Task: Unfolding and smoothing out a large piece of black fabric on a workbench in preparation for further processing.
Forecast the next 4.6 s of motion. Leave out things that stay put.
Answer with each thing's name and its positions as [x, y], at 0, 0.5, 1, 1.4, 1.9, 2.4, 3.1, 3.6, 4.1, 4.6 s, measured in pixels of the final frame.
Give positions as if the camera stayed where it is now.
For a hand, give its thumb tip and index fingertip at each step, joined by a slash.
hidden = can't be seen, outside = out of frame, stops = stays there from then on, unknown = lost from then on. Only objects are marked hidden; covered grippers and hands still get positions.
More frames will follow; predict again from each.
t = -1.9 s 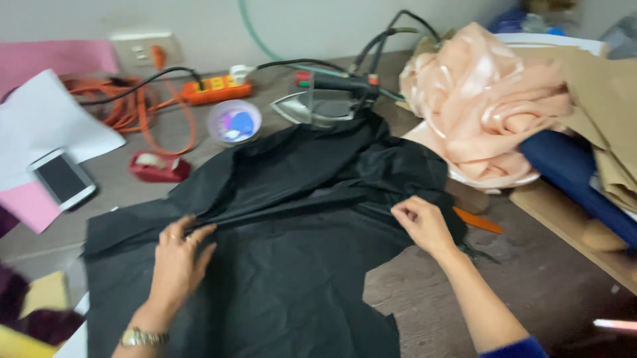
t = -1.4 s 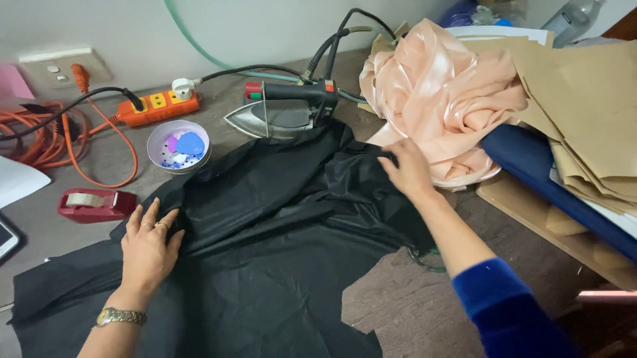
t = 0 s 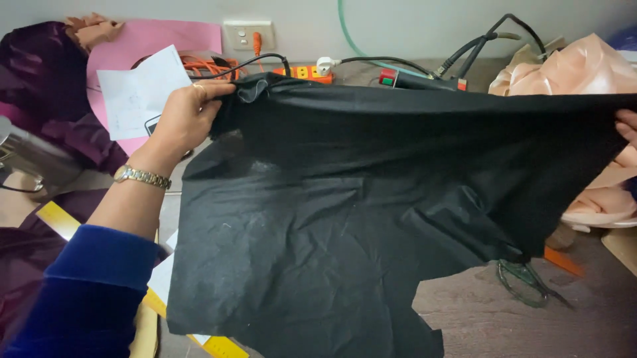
large black fabric: [358, 199] [370, 237] [366, 257] [357, 257] [358, 265] [362, 272] [364, 285] [370, 282] [369, 282] [379, 283]
left hand: [217, 102]/[234, 86] [252, 279]/[268, 271] [241, 289]/[246, 282] [256, 310]/[248, 316] [297, 348]/[304, 345] outside outside [268, 268]/[280, 259] [265, 265]/[275, 247] outside/[333, 316]

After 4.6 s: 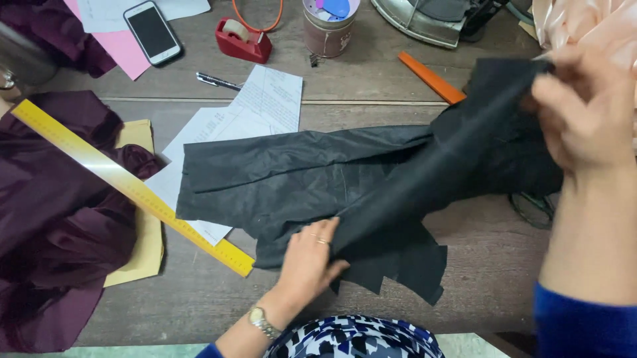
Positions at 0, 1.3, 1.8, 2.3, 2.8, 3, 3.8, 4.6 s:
large black fabric: [388, 184] [347, 164] [362, 124] outside [439, 114] [435, 121] [427, 137] [420, 137]
left hand: [344, 266]/[337, 219] [177, 76]/[204, 105] [232, 49]/[238, 30] [237, 42]/[237, 51] [281, 221]/[286, 218] [276, 229]/[286, 225] [256, 229]/[270, 236] [308, 127]/[308, 118]
right hand: [533, 82]/[545, 73] [412, 215]/[414, 177] [523, 57]/[540, 33] unknown

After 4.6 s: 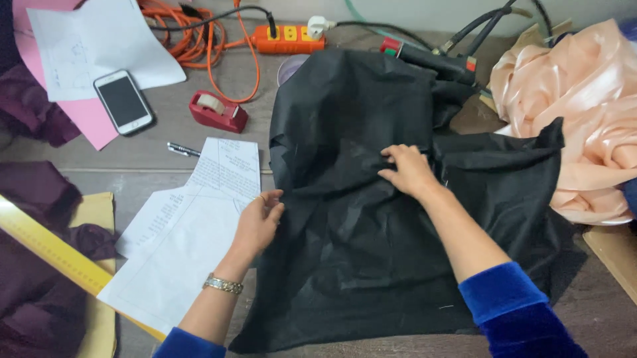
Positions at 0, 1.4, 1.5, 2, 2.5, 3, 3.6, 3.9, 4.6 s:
large black fabric: [393, 214] [400, 217] [396, 224] [410, 227] [392, 239] [373, 253] [371, 254] [378, 253] [411, 240]
left hand: [281, 207]/[281, 195] [271, 230]/[272, 222] [274, 217]/[271, 204] [355, 298]/[347, 283] outside/[301, 355] [259, 258]/[246, 270] [244, 286]/[226, 284] [282, 307]/[278, 298] [280, 178]/[273, 172]
right hand: [383, 173]/[383, 156] [388, 180]/[383, 175] [395, 193]/[389, 190] [397, 283]/[392, 277] [453, 310]/[448, 288] [507, 310]/[526, 302] [516, 282]/[512, 279] [406, 338]/[412, 275] [436, 208]/[435, 202]

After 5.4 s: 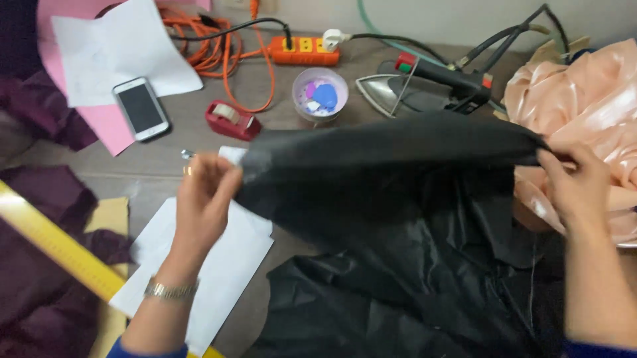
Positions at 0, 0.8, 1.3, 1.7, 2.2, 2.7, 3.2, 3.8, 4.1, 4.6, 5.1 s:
large black fabric: [398, 224] [412, 289] [414, 292] [416, 280] [416, 286] [397, 231] [384, 231] [382, 209] stops
left hand: [240, 173]/[235, 175] [284, 330]/[308, 293] [272, 275]/[264, 282] outside/[367, 332] [354, 256]/[341, 272] unknown
right hand: [537, 156]/[541, 150] [513, 253]/[506, 243] [560, 217]/[553, 212] [536, 194]/[541, 195] [521, 187]/[522, 192] [478, 163]/[495, 134] [435, 258]/[441, 248] [497, 233]/[485, 229] [498, 258]/[485, 251] [509, 258]/[493, 246] [451, 256]/[454, 238]

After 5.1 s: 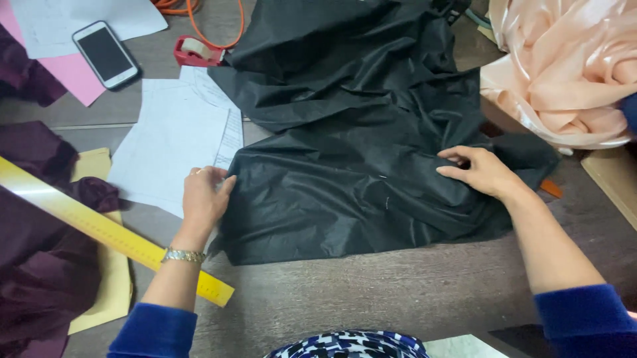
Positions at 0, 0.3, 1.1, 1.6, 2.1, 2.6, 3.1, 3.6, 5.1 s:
large black fabric: [363, 134] [363, 136] [377, 195] [373, 199] [371, 175] [360, 149] [356, 124] [358, 133] [381, 134]
left hand: [235, 178]/[222, 176] [226, 160]/[222, 161] [192, 308]/[195, 306] [209, 285]/[209, 281] [276, 149]/[247, 135] [221, 113]/[215, 117] [250, 168]/[239, 157] [266, 204]/[262, 192] [288, 260]/[284, 257]
right hand: [438, 170]/[440, 154] [455, 164]/[458, 156] [552, 325]/[542, 322] [516, 321]/[516, 320] [507, 172]/[524, 146] [548, 59]/[541, 45] [491, 127]/[502, 136] [495, 202]/[493, 203] [440, 213]/[441, 201]

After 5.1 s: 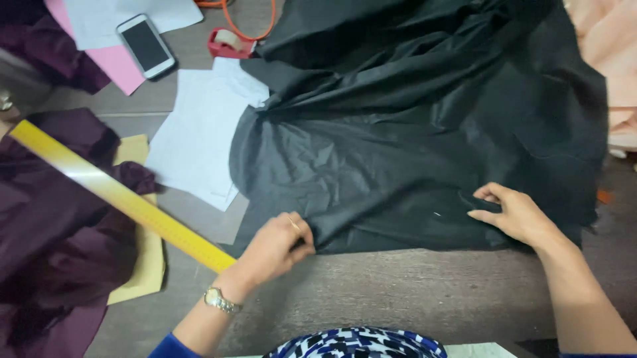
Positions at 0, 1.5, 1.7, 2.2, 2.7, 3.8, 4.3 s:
large black fabric: [413, 129] [405, 125] [404, 131] [411, 130] [414, 155] [411, 152] [412, 147]
long yellow ruler: [124, 199] [124, 199] [124, 199] [124, 199] [124, 199] [124, 199] [132, 212]
left hand: [312, 250]/[308, 247] [328, 132]/[331, 114] [346, 178]/[346, 164] [360, 242]/[347, 223] [304, 293]/[298, 272] [240, 170]/[226, 174] [220, 237]/[205, 248]
right hand: [471, 214]/[473, 202] [489, 164]/[483, 159] [494, 190]/[494, 186] [511, 226]/[510, 225] [542, 232]/[540, 227] [495, 191]/[495, 186] [498, 192]/[509, 184]

